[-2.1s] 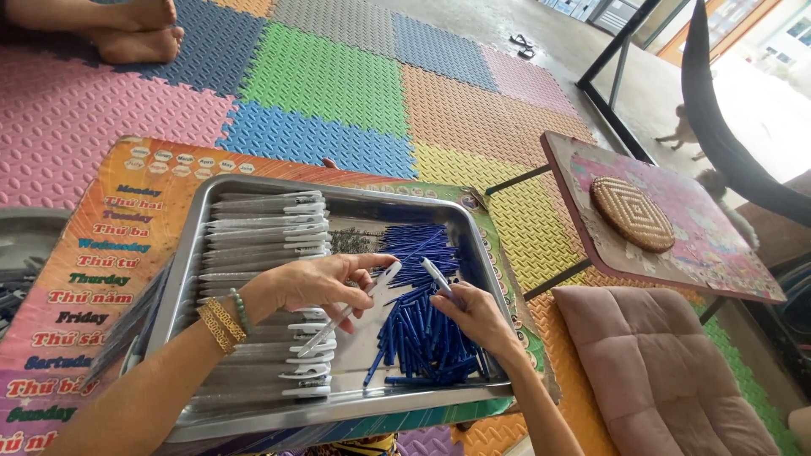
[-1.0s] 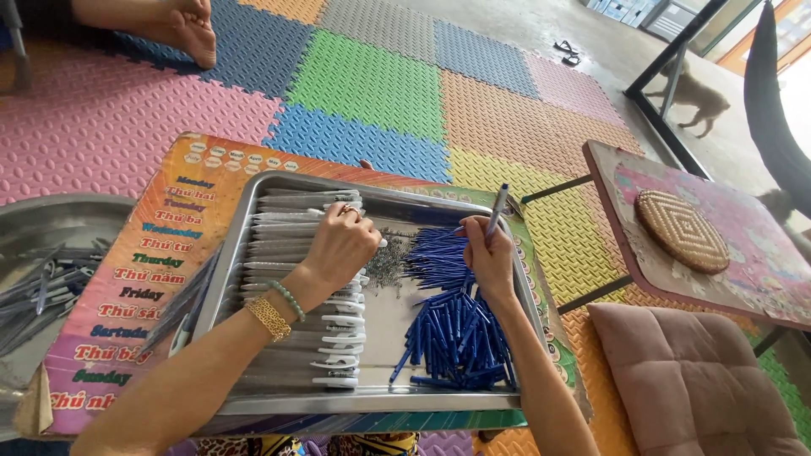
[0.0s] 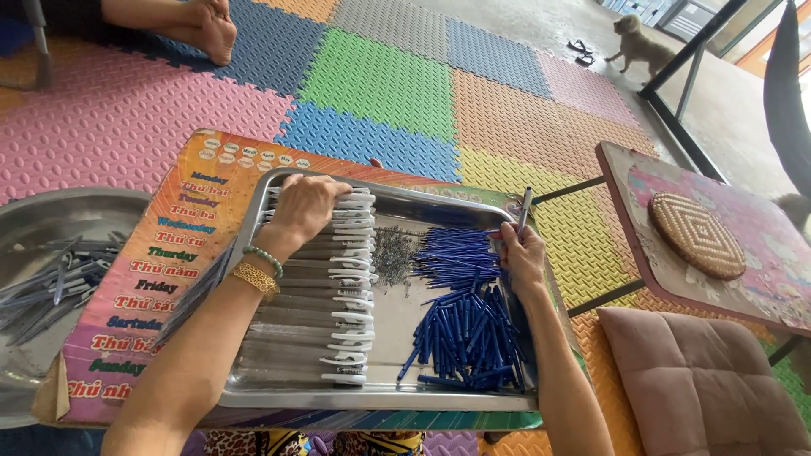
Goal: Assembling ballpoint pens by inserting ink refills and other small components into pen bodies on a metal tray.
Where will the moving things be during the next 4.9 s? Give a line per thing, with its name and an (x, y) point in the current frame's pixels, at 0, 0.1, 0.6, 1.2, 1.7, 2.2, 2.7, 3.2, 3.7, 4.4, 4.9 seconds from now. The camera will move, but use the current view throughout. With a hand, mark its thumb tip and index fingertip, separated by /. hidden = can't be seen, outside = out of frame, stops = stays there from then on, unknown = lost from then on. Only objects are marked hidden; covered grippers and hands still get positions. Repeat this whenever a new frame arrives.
assembled white and blue ballpoint pen: (522, 219) (525, 220) (522, 221) (518, 221) (506, 225) (474, 259) (472, 260) (468, 260) (464, 252) (436, 243) (476, 231)
clear pen barrel with white clip: (323, 194) (323, 193) (323, 175) (326, 194) (319, 204) stops
clear pen with white clip: hidden hidden hidden hidden hidden hidden hidden hidden (195, 275) (290, 209) (406, 256)
left hand: (334, 195)/(351, 190) (336, 196)/(354, 191) (330, 173)/(305, 144) (347, 197)/(345, 185) (342, 202)/(341, 187) (297, 165)/(299, 151) (235, 219)/(237, 206) (213, 268)/(223, 241) (221, 245)/(225, 227) (216, 156)/(197, 142) (399, 266)/(399, 252)
right hand: (509, 224)/(503, 231) (509, 223)/(506, 228) (509, 227)/(505, 231) (509, 227)/(505, 230) (496, 233)/(497, 227) (474, 275)/(478, 266) (474, 277)/(480, 271) (475, 277)/(481, 273) (472, 267)/(476, 261) (420, 259)/(406, 243) (448, 236)/(439, 249)

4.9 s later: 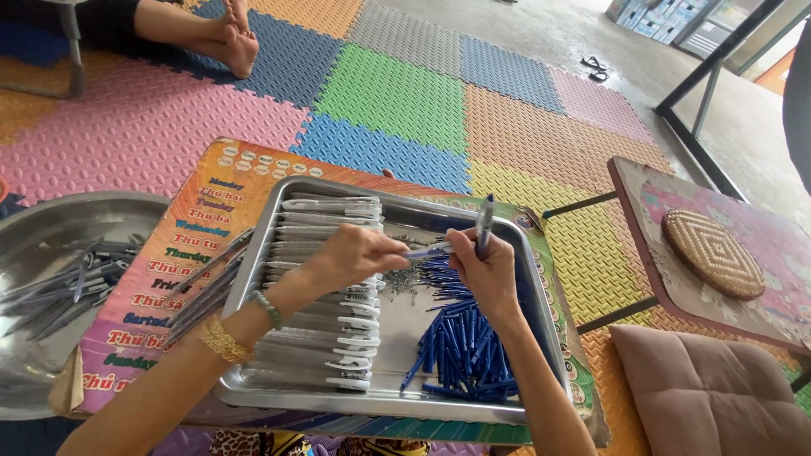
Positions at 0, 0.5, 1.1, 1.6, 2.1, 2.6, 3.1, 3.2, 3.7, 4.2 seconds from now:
assembled white and blue ballpoint pen: (484, 231) (519, 236) (493, 257) (492, 252) (475, 276) (487, 272) (476, 278) (458, 300) (492, 225) (572, 206)
clear pen with white clip: (416, 253) (416, 268) (411, 266) (412, 265) (408, 272) (408, 265) (404, 271) (406, 272) (407, 283) (405, 311)
left hand: (408, 263)/(408, 250) (421, 263)/(438, 247) (419, 269)/(427, 245) (423, 271)/(428, 248) (421, 264)/(422, 248) (418, 269)/(425, 249) (414, 271)/(423, 252) (416, 266)/(422, 250) (418, 286)/(435, 260) (417, 310)/(445, 263)
right hand: (457, 234)/(448, 247) (529, 216)/(470, 226) (438, 251)/(446, 246) (435, 249)/(441, 247) (418, 256)/(429, 258) (432, 257)/(436, 258) (420, 258)/(431, 263) (413, 262)/(422, 269) (458, 238)/(440, 239) (549, 204)/(536, 212)

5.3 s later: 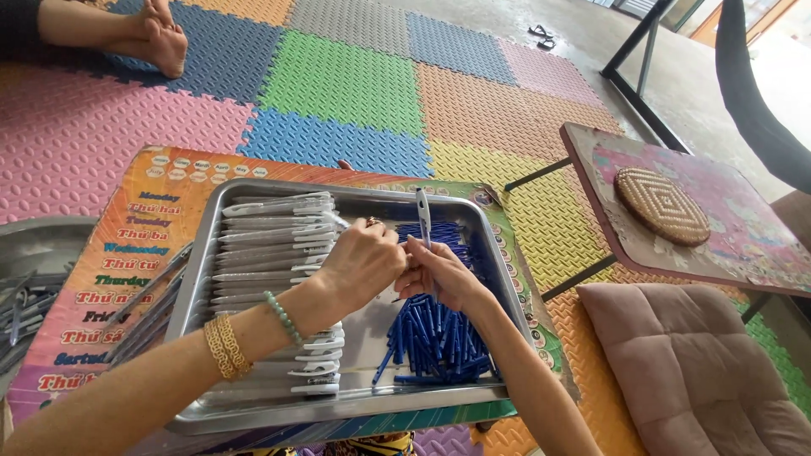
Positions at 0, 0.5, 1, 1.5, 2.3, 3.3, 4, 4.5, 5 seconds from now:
assembled white and blue ballpoint pen: (426, 231) (444, 230) (449, 230) (442, 232) (439, 236) (437, 238) (456, 236) (441, 240) (442, 246)
clear pen with white clip: (361, 233) (344, 206) (303, 201) (272, 177) (287, 212) (276, 211) stops
left hand: (380, 255)/(387, 255) (359, 221)/(364, 221) (313, 204)/(321, 205) (275, 168)/(246, 141) (262, 218)/(268, 207) (388, 265)/(391, 255) (360, 259)/(367, 263) (363, 253)/(364, 261) (165, 236)/(172, 225)
right hand: (415, 240)/(398, 253) (425, 240)/(422, 250) (433, 242)/(431, 251) (429, 246)/(427, 254) (426, 251)/(425, 260) (424, 251)/(420, 259) (450, 249)/(455, 258) (445, 253)/(446, 253) (446, 258)/(448, 251)

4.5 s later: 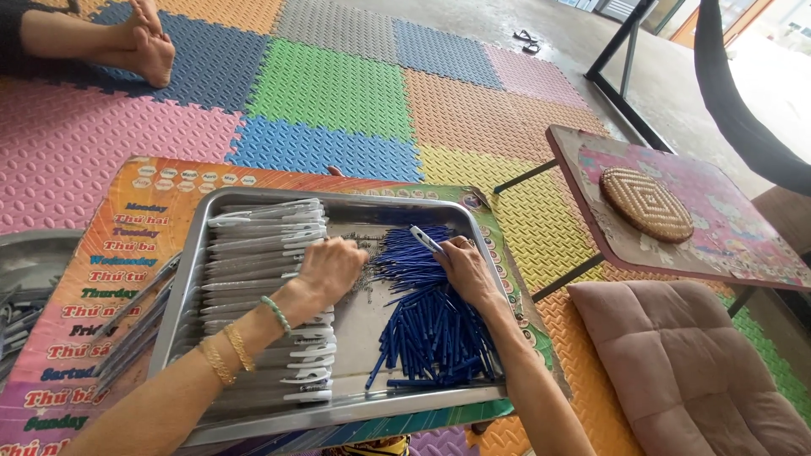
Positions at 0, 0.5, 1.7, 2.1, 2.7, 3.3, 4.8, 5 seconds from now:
assembled white and blue ballpoint pen: (431, 243) (432, 249) (421, 253) (464, 218) (452, 246) (441, 249) (434, 235) (429, 229)
clear pen with white clip: hidden hidden hidden (142, 229) (359, 268) (358, 277) (358, 292) (361, 298)
left hand: (352, 258)/(353, 266) (150, 245)/(158, 234) unknown
right hand: (435, 256)/(436, 256) (436, 261)/(437, 254) (425, 263)/(429, 262) (433, 229)/(430, 246) (393, 244)/(399, 239) (382, 256)/(386, 250) (394, 247)/(380, 247) (404, 238)/(391, 254)

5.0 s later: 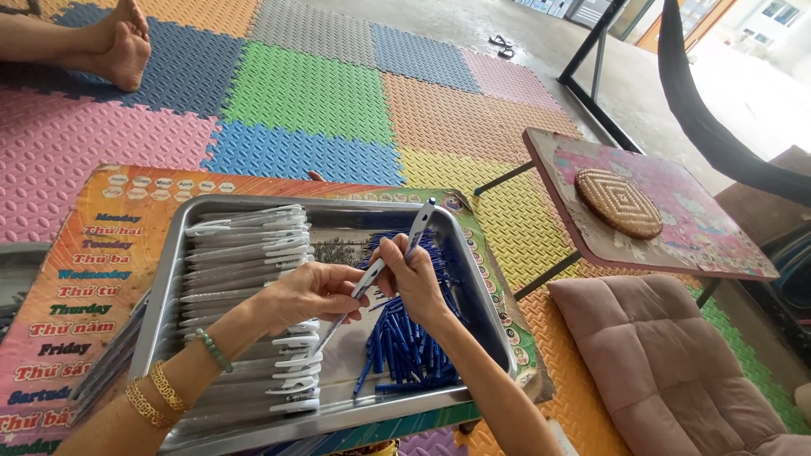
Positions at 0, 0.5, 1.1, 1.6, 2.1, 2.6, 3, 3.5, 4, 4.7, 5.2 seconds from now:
assembled white and blue ballpoint pen: (416, 233) (463, 247) (429, 242) (395, 232) (415, 227) (420, 229) (416, 229) (413, 234) (435, 235) stops
clear pen with white clip: (350, 304) (337, 319) (354, 281) (337, 235) (297, 213) (261, 218) (246, 220) stops
left hand: (355, 309)/(372, 280) (347, 316)/(369, 282) (351, 289)/(363, 277) (347, 247)/(356, 243) (315, 228)/(329, 219) (269, 229)/(287, 218) (255, 227)/(269, 227) (343, 262)/(342, 263) (333, 275)/(339, 276) (130, 323)/(123, 299) (126, 330)/(128, 312)
right hand: (391, 243)/(379, 259) (441, 255)/(436, 271) (409, 254)/(393, 260) (378, 242)/(365, 253) (391, 244)/(387, 247) (403, 245)/(401, 247) (403, 247)/(401, 249) (400, 253)/(397, 254) (432, 251)/(429, 248) (436, 244)/(436, 245) (435, 247)/(437, 247)

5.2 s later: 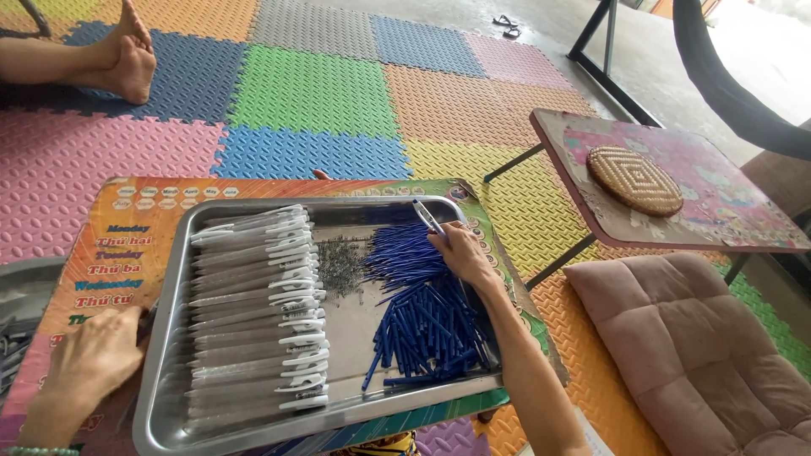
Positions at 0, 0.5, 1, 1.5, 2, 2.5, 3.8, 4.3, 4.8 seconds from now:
assembled white and blue ballpoint pen: (432, 222) (431, 226) (386, 226) (384, 198) (439, 214) (430, 224) (429, 260) (406, 209) (449, 239)
clear pen with white clip: (142, 332) (131, 328) (174, 274) (350, 276) (348, 249) (351, 259) (347, 263) (357, 288) (354, 292)
left hand: (132, 338)/(134, 320) (117, 336)/(115, 328) (174, 302)/(177, 274) (351, 284)/(358, 243) (350, 255)/(359, 227) (352, 262)/(363, 235) (350, 265)/(361, 237) (359, 292)/(378, 257) (355, 298)/(377, 259)
right hand: (431, 240)/(434, 239) (429, 240)/(433, 241) (374, 241)/(366, 222) (370, 213)/(360, 202) (393, 209)/(390, 213) (378, 229)/(384, 225) (369, 237)/(364, 249) (386, 223)/(378, 239) (440, 248)/(445, 271)

